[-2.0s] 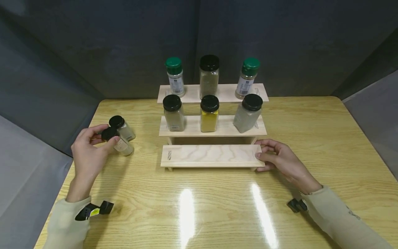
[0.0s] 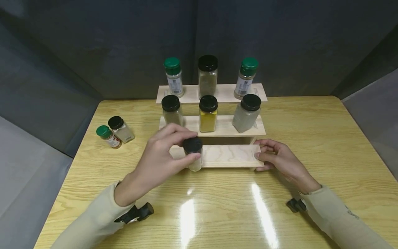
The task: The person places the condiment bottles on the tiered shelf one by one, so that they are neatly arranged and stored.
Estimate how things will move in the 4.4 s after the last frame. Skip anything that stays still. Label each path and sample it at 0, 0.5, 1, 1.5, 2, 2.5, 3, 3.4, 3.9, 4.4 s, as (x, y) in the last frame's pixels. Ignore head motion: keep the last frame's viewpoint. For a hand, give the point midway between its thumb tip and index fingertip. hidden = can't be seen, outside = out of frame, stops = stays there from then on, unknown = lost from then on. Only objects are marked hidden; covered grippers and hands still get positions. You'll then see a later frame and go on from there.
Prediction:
round spice bottle with black cap: (193, 154) (219, 154) (237, 148) (246, 147) stops
left hand: (204, 145) (231, 146) (250, 142) (260, 139) (263, 139) (263, 140) (253, 141) (231, 145) (189, 142) (149, 136)

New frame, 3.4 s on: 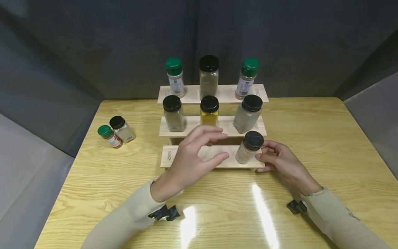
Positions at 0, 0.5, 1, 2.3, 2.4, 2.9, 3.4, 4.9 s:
small spice bottle with green cap: (110, 136) (110, 136) (110, 136) (110, 136) (110, 136) (110, 137) (114, 142) (176, 146)
left hand: (232, 145) (190, 142) (150, 136) (115, 128) (115, 128) (115, 129) (119, 132) (184, 140)

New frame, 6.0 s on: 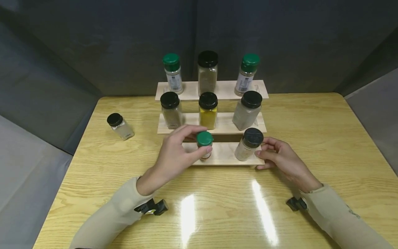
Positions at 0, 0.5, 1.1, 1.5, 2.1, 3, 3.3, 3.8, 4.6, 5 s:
left hand: (213, 139) (217, 140) (217, 141) (215, 141) (177, 135) (116, 113) (118, 115) (124, 117) (126, 119) (127, 122)

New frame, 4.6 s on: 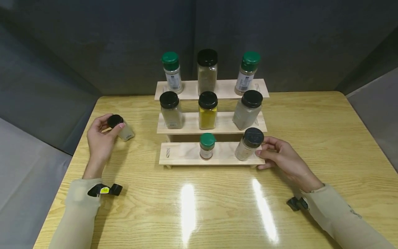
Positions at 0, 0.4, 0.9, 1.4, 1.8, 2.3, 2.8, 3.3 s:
square spice jar with black cap: (122, 128) (123, 131) (128, 136) (142, 140) (158, 144) (169, 145) (172, 145) hidden
left hand: (126, 119) (127, 122) (132, 127) (148, 133) (163, 136) (174, 139) (179, 140) unknown

